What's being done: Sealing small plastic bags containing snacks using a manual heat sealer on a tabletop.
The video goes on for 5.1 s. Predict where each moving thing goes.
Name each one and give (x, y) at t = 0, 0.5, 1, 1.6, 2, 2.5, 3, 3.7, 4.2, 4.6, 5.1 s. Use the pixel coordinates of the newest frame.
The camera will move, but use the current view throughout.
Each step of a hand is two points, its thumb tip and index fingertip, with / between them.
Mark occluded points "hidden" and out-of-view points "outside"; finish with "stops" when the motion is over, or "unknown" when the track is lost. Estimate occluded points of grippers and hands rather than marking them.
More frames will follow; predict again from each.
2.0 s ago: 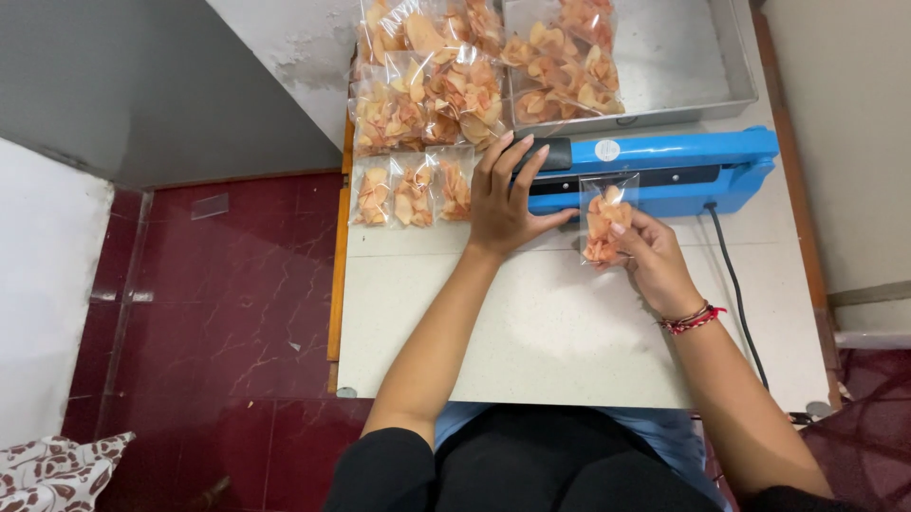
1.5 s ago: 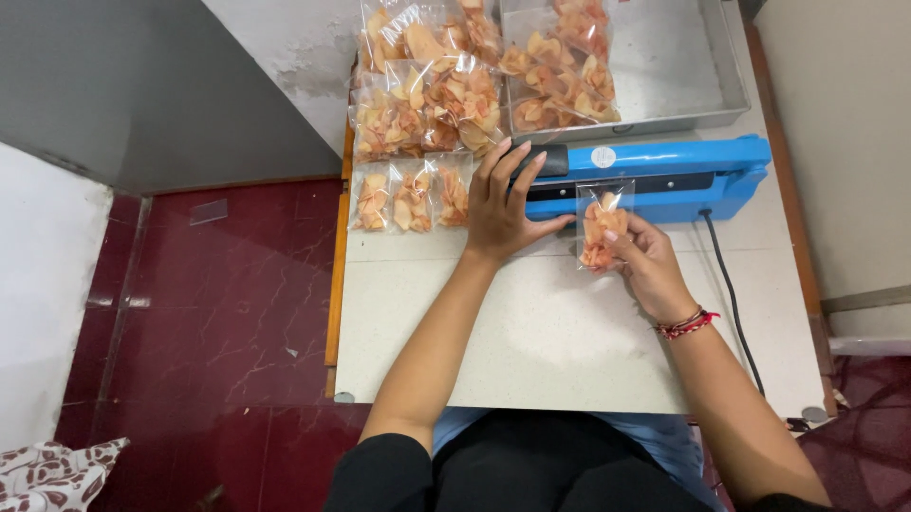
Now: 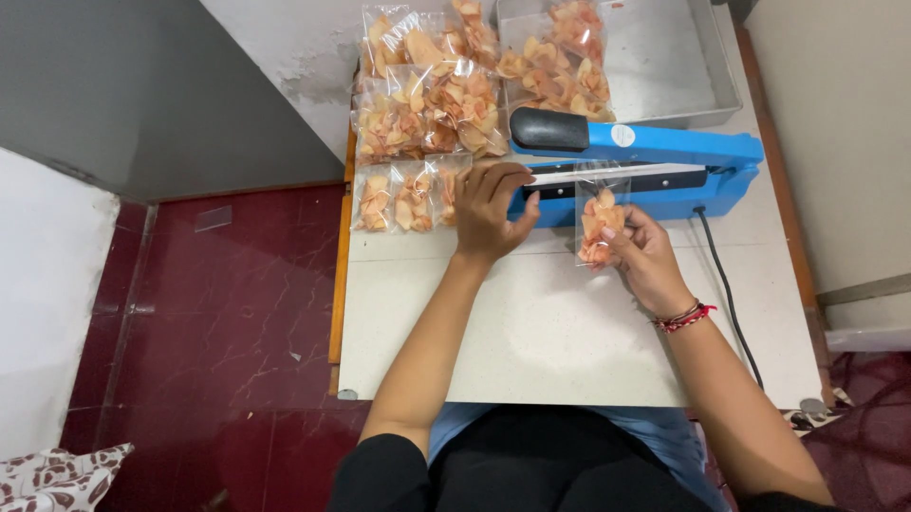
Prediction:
small clear bag of orange chips: (601, 222) (598, 223) (597, 223) (587, 228) (577, 237) (572, 245) (570, 244) (593, 228) stops
left hand: (538, 193)/(532, 180) (572, 190)/(574, 167) (574, 183)/(580, 165) (544, 189)/(551, 170) (561, 228)/(561, 194) (554, 217)/(556, 212) (544, 212)/(540, 195) (558, 181)/(552, 132) (547, 195)/(539, 152) (549, 202)/(536, 160) (549, 202)/(532, 161)
right hand: (604, 228)/(603, 221) (599, 230)/(603, 222) (597, 229)/(600, 222) (582, 243)/(590, 230) (569, 262)/(572, 235) (571, 270)/(577, 212) (581, 258)/(573, 212) (610, 233)/(610, 206) (612, 230)/(611, 205) stops

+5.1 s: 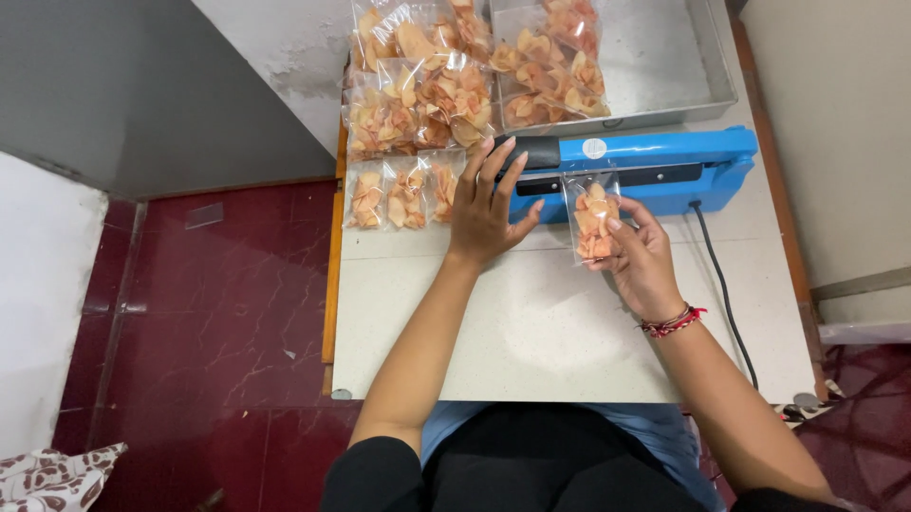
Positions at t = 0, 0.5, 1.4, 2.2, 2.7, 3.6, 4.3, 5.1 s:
small clear bag of orange chips: (595, 219) (594, 220) (596, 223) (596, 219) (565, 233) (543, 252) (558, 234) (454, 187)
left hand: (543, 197)/(527, 154) (551, 200)/(527, 157) (551, 199)/(526, 159) (546, 198)/(530, 150) (528, 204)/(513, 169) (556, 214)/(556, 216) (576, 237)/(552, 180) (473, 181)/(449, 147)
right hand: (611, 222)/(607, 199) (612, 222)/(608, 201) (616, 220)/(608, 201) (615, 221)/(605, 197) (575, 243)/(575, 199) (561, 258)/(555, 218) (581, 245)/(583, 208) (581, 236)/(589, 204)

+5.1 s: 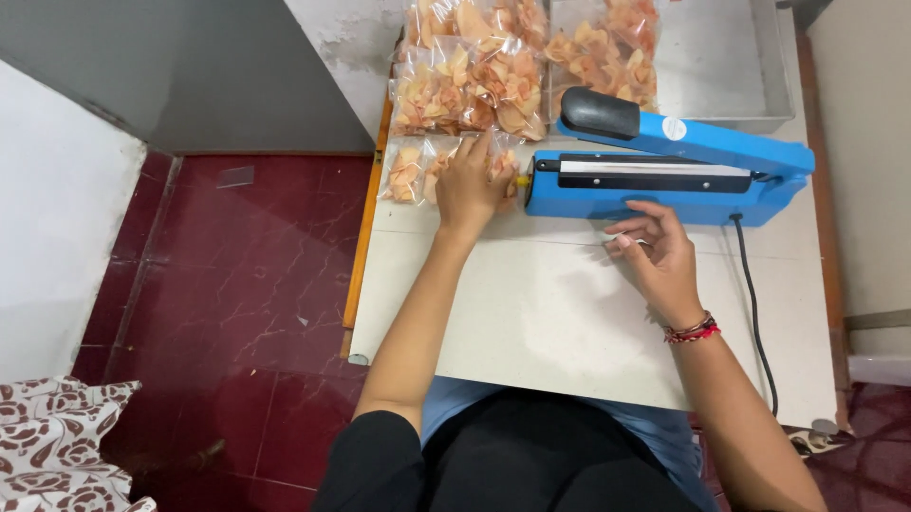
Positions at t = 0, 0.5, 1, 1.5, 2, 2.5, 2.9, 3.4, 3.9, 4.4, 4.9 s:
blue heat sealer: (666, 171) (688, 176) stops
small clear bag of orange chips: (503, 168) (525, 177) (529, 180) (533, 187) stops
small clear bag of pale orange chips: hidden hidden hidden hidden (594, 92) (558, 118) (577, 242) (619, 235) (611, 239) (609, 241) (620, 239)
left hand: (513, 169)/(494, 132) (535, 170)/(510, 129) (530, 152)/(513, 130) (584, 133)/(585, 96) (570, 110)/(566, 109) (519, 133)/(515, 128) (580, 193)/(591, 184) (627, 235)/(611, 181) (615, 228)/(613, 202) (613, 217)/(615, 208) (626, 258)/(615, 197)
right hand: (618, 235)/(629, 204) (613, 238)/(620, 211) (611, 240)/(616, 216) (614, 240)/(610, 230) (614, 239)/(609, 230) (609, 243)/(608, 230) (621, 238)/(615, 221) (623, 240)/(627, 213) (628, 232)/(622, 226) (633, 226)/(628, 229) (638, 227)/(639, 221)

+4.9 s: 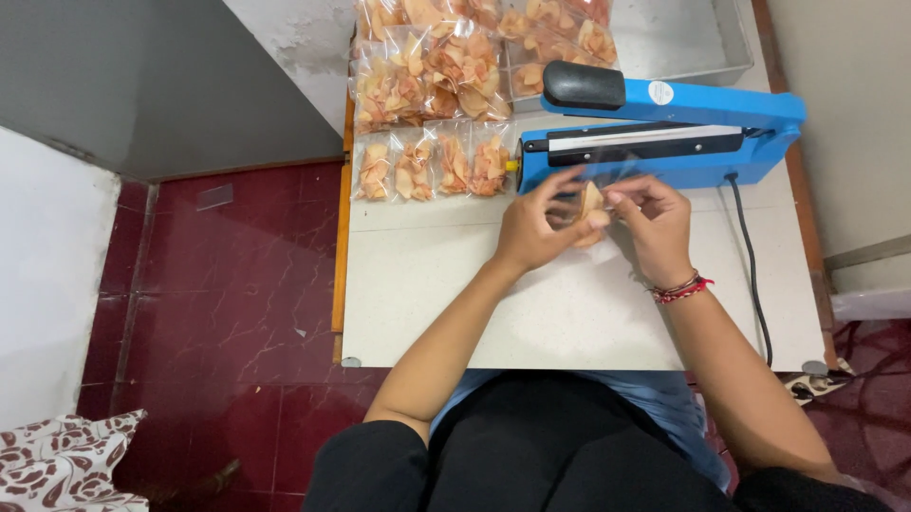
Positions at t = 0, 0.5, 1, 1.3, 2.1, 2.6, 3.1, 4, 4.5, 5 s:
small clear bag of pale orange chips: (592, 208) (593, 209) (596, 212) (592, 216) (602, 214) (602, 213) (605, 206) (585, 211) (594, 200) (614, 194)
left hand: (599, 225)/(582, 166) (613, 254)/(586, 209) (615, 258)/(585, 223) (609, 254)/(585, 222) (615, 258)/(579, 229) (611, 248)/(579, 223) (604, 224)/(596, 207) (574, 184)/(575, 179) (508, 167)/(512, 168) (581, 133)/(593, 88)
right hand: (609, 193)/(610, 187) (603, 197)/(608, 178) (602, 199)/(609, 197) (596, 202)/(603, 198) (611, 197)/(611, 186) (603, 194)/(610, 192) (620, 187)/(630, 156) (603, 194)/(598, 189) (596, 211)/(593, 203) (616, 200)/(616, 200)

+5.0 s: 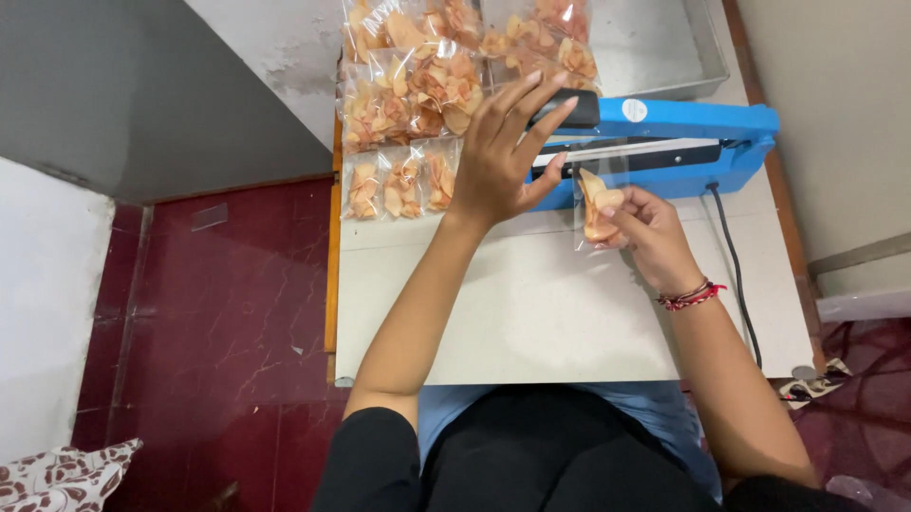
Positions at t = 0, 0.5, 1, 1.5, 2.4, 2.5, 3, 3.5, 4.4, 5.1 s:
left hand: (564, 146)/(573, 102) (559, 162)/(558, 122) (557, 171)/(557, 125) (562, 175)/(556, 126) (566, 186)/(551, 131) stops
right hand: (603, 209)/(603, 209) (605, 208)/(600, 206) (597, 205)/(598, 200) (597, 202)/(597, 198) (593, 203)/(595, 200) (595, 203)/(597, 200) (597, 204)/(599, 198) (606, 187)/(593, 191) stops

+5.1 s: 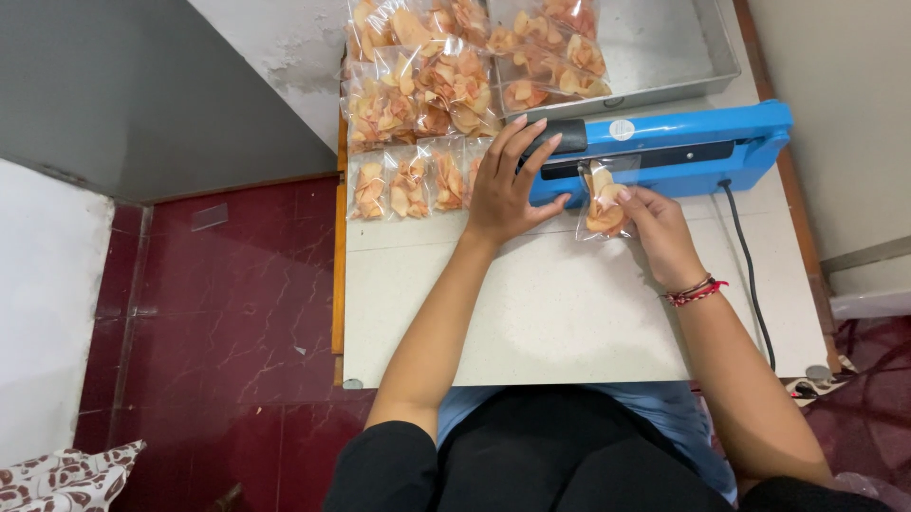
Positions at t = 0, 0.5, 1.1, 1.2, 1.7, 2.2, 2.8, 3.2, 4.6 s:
left hand: (572, 185)/(562, 137) (573, 185)/(563, 137) (572, 185)/(562, 136) (572, 185)/(561, 136) (572, 185)/(563, 134) (572, 183)/(567, 123) (525, 137)/(534, 105) (564, 132)/(559, 124) (586, 189)/(583, 174)
right hand: (620, 187)/(607, 196) (619, 188)/(606, 195) (619, 189)/(605, 195) (619, 189)/(607, 194) (619, 187)/(607, 193) (619, 189)/(606, 192) (617, 189)/(604, 196) (617, 189)/(604, 197) (590, 220)/(588, 195)

